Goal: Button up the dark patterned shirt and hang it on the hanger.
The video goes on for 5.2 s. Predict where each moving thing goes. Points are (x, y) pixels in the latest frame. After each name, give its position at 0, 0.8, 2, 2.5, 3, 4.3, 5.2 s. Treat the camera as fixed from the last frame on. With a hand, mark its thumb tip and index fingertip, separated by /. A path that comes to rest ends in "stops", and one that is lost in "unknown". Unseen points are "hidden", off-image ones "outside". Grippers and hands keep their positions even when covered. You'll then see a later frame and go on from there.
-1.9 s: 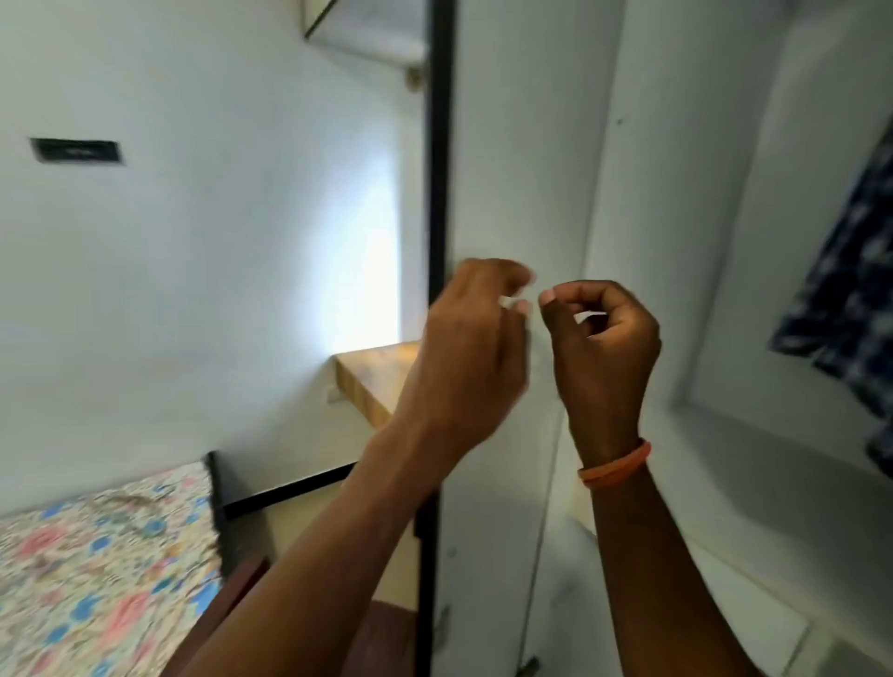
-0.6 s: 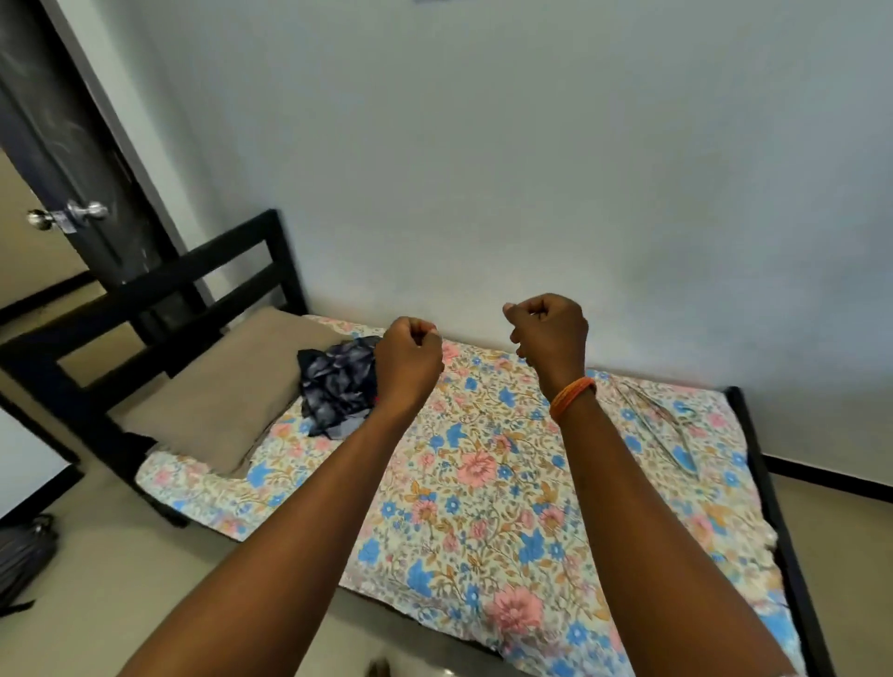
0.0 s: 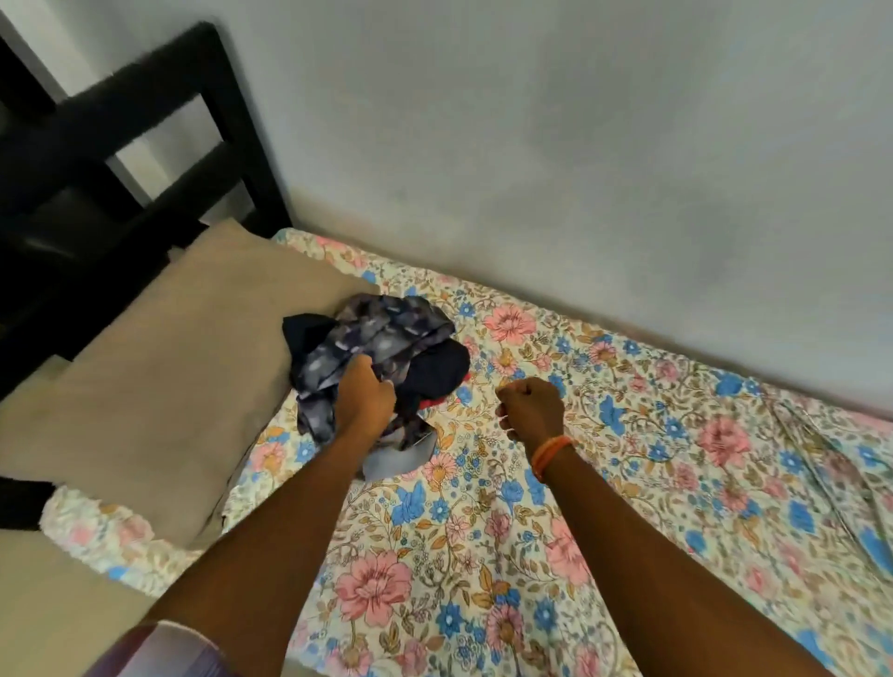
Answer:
dark grey patterned shirt: (374, 352) (378, 354) (822, 535) (805, 616) (860, 560) (778, 429) (555, 457)
left hand: (386, 386)/(372, 368) (383, 363)/(382, 364) (800, 470)/(785, 446) outside outside (872, 176)/outside (555, 565)/(557, 573)
right hand: (506, 396)/(507, 407) (468, 412)/(470, 416) outside outside outside outside (573, 505)/(591, 498)

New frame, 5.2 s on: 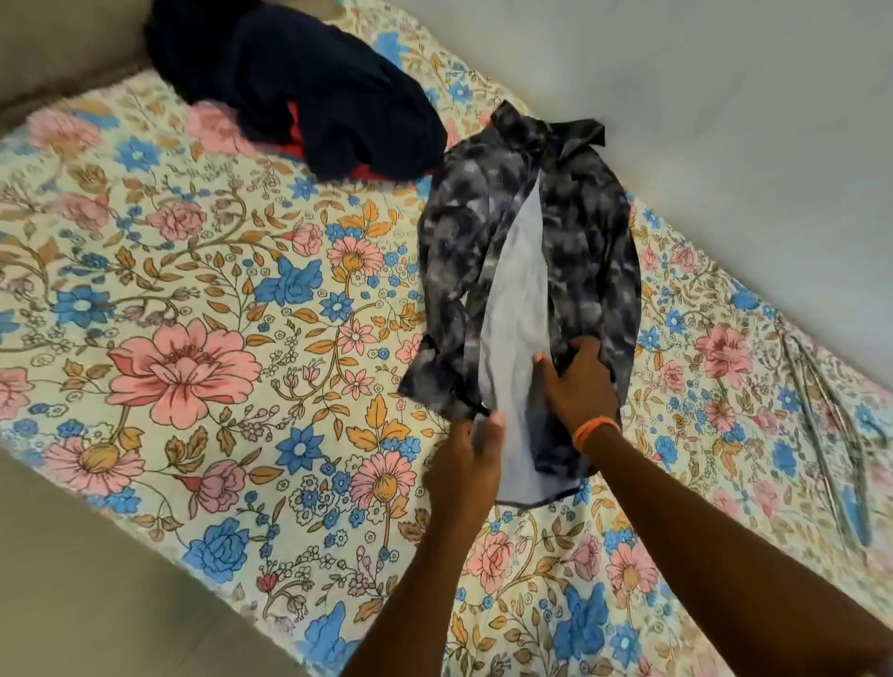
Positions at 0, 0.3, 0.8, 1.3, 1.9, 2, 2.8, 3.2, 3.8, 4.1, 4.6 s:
dark grey patterned shirt: (527, 300) (523, 316) (592, 333) (596, 356) (598, 352) (601, 351) (615, 367) (614, 373) stops
left hand: (497, 411)/(491, 432) (479, 385)/(479, 397) (570, 409)/(560, 423) (622, 447)/(607, 436) (629, 428)/(614, 420) (626, 428)/(616, 430) (634, 444)/(636, 454) (626, 447)/(635, 458) (623, 448)/(628, 457) (614, 448)/(626, 455) (623, 446)/(629, 449)
right hand: (540, 352)/(568, 352) (531, 362)/(549, 363) (563, 365)/(558, 370) (669, 388)/(666, 387) (653, 406)/(652, 413) (664, 411)/(663, 417) (633, 445)/(638, 449) (639, 442)/(639, 450) (632, 445)/(637, 452) (627, 451)/(628, 453) (635, 455)/(640, 460)

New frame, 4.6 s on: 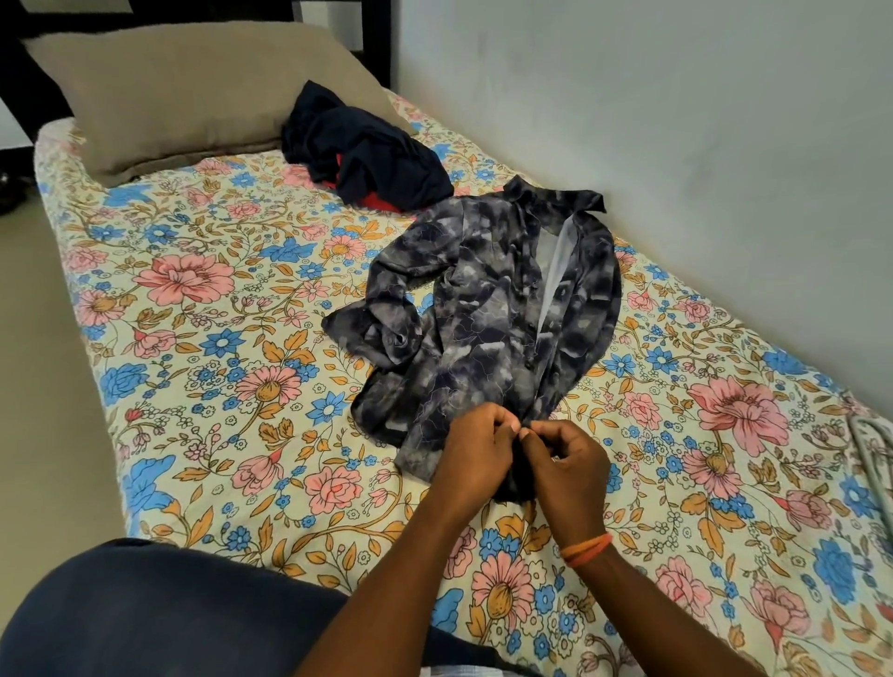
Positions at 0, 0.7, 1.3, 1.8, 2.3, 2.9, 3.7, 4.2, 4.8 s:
left hand: (511, 417)/(520, 425) (506, 418)/(516, 424) (519, 418)/(521, 420) (506, 418)/(511, 418) (508, 417)/(514, 429) (523, 357)/(515, 357) (505, 387)/(514, 394) (503, 390)/(512, 392) (511, 384)/(517, 393)
right hand: (525, 432)/(523, 431) (523, 430)/(519, 424) (517, 430)/(521, 427) (513, 432)/(517, 425) (543, 419)/(540, 417) (546, 381)/(545, 382) (526, 392)/(524, 390) (518, 401)/(516, 396) (508, 402)/(513, 398)

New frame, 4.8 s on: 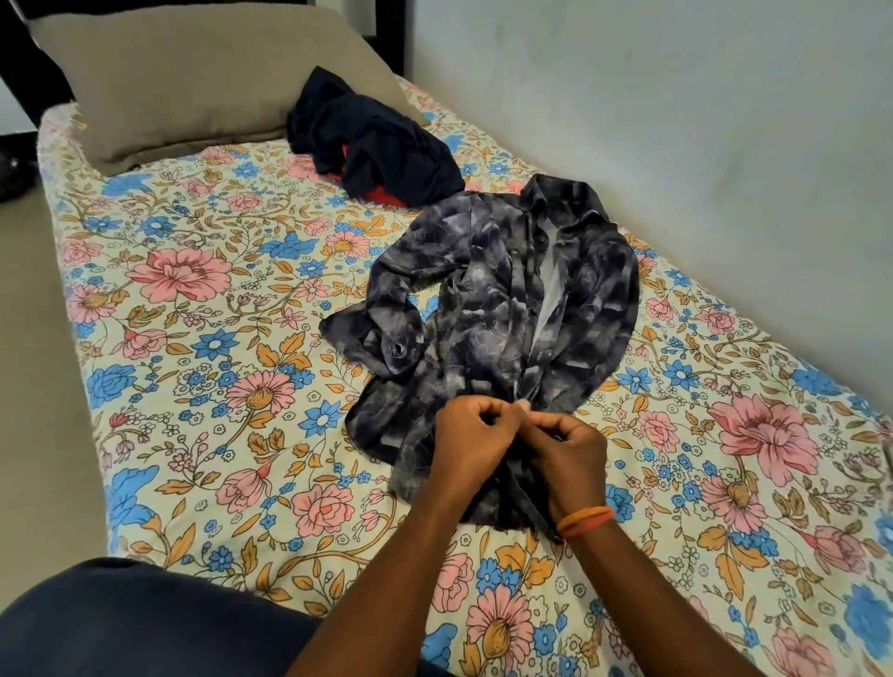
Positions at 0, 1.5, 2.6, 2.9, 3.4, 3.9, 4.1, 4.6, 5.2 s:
left hand: (517, 401)/(523, 411) (515, 403)/(510, 399) (521, 341)/(507, 345) (497, 357)/(496, 348) (502, 365)/(509, 375) (497, 363)/(507, 371) (496, 361)/(506, 365) (511, 363)/(509, 374) (535, 382)/(528, 400)
right hand: (513, 420)/(519, 416) (540, 358)/(541, 368) (538, 349)/(534, 354) (537, 354)/(533, 360) (519, 365)/(519, 365) (516, 372)/(513, 364) (507, 371)/(510, 371) (503, 376)/(508, 373) (537, 330)/(540, 338)

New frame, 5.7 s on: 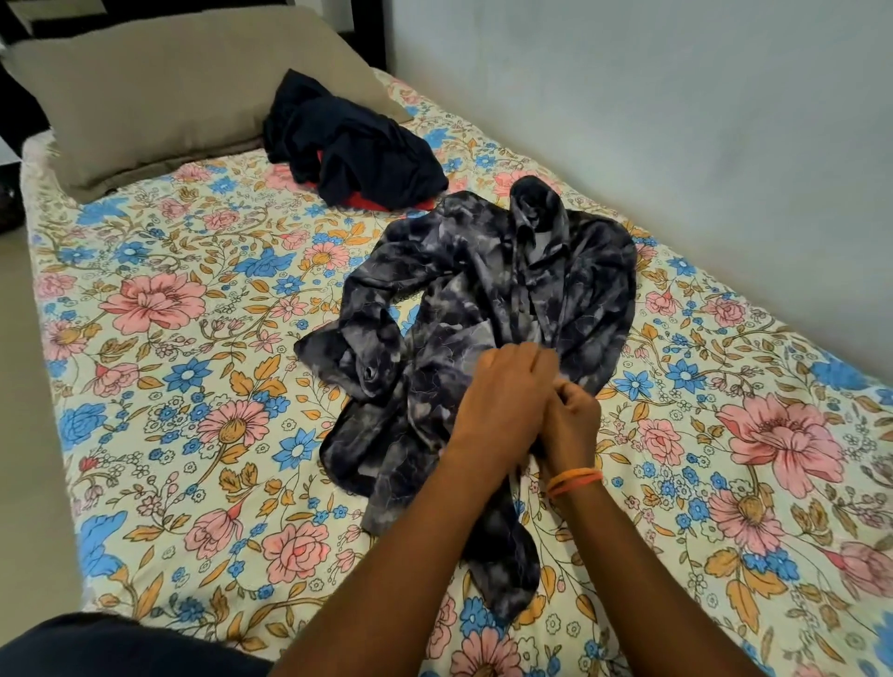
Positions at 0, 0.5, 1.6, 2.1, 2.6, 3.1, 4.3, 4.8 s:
dark grey patterned shirt: (481, 352) (485, 346) (471, 377) (472, 376) (474, 373) (475, 373) (483, 358) (480, 354)
left hand: (537, 387)/(543, 369) (504, 369)/(506, 363) (487, 407)/(495, 417) (495, 399)/(496, 415) (495, 401)/(497, 413) (491, 394)/(485, 426) (470, 367)/(458, 376) (475, 344)/(478, 344)
right hand: (535, 385)/(531, 394) (547, 375)/(541, 380) (507, 419)/(498, 416) (495, 409)/(493, 412) (498, 414)/(496, 417) (505, 409)/(505, 411) (532, 359)/(536, 361) (531, 359)/(531, 361)

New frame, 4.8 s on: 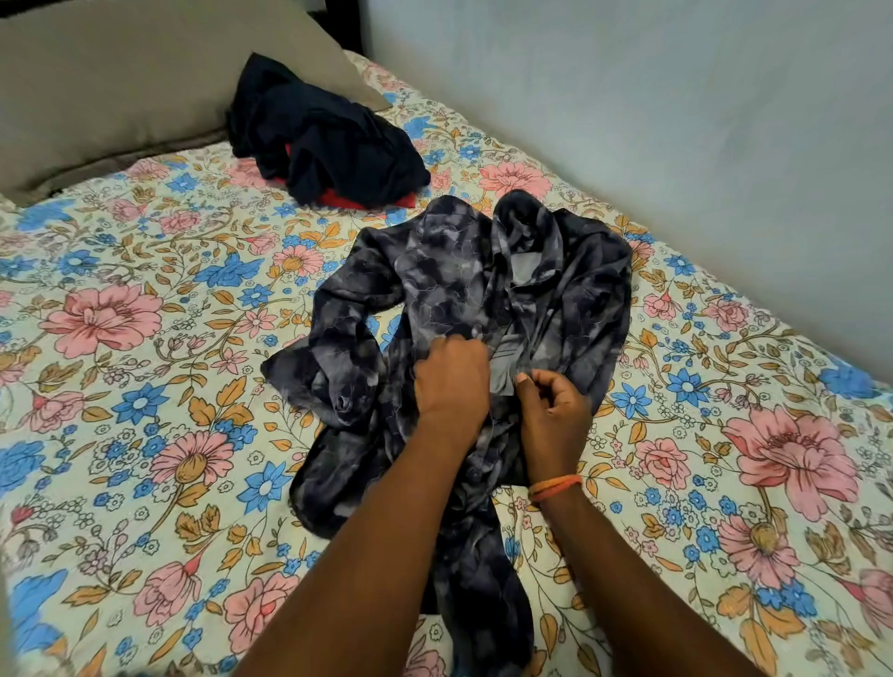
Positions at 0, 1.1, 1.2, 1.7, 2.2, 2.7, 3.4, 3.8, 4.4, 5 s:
dark grey patterned shirt: (467, 370) (451, 395) (451, 395) (453, 396) (456, 394) (461, 389) (458, 383) (460, 373) stops
left hand: (462, 359)/(465, 358) (470, 425)/(481, 433) (472, 424)/(481, 433) (468, 420)/(480, 430) (477, 419)/(483, 440) (475, 414)/(479, 424) (484, 394)/(485, 385) (485, 362)/(509, 356) (490, 373)/(497, 383) (493, 360)/(501, 364)
right hand: (523, 374)/(524, 376) (491, 437)/(488, 435) (492, 439)/(488, 434) (488, 435)/(486, 431) (485, 434)/(484, 432) (533, 393)/(526, 394) (566, 344)/(578, 317) (540, 349)/(541, 360) (528, 367)/(535, 366) (511, 375)/(509, 376)

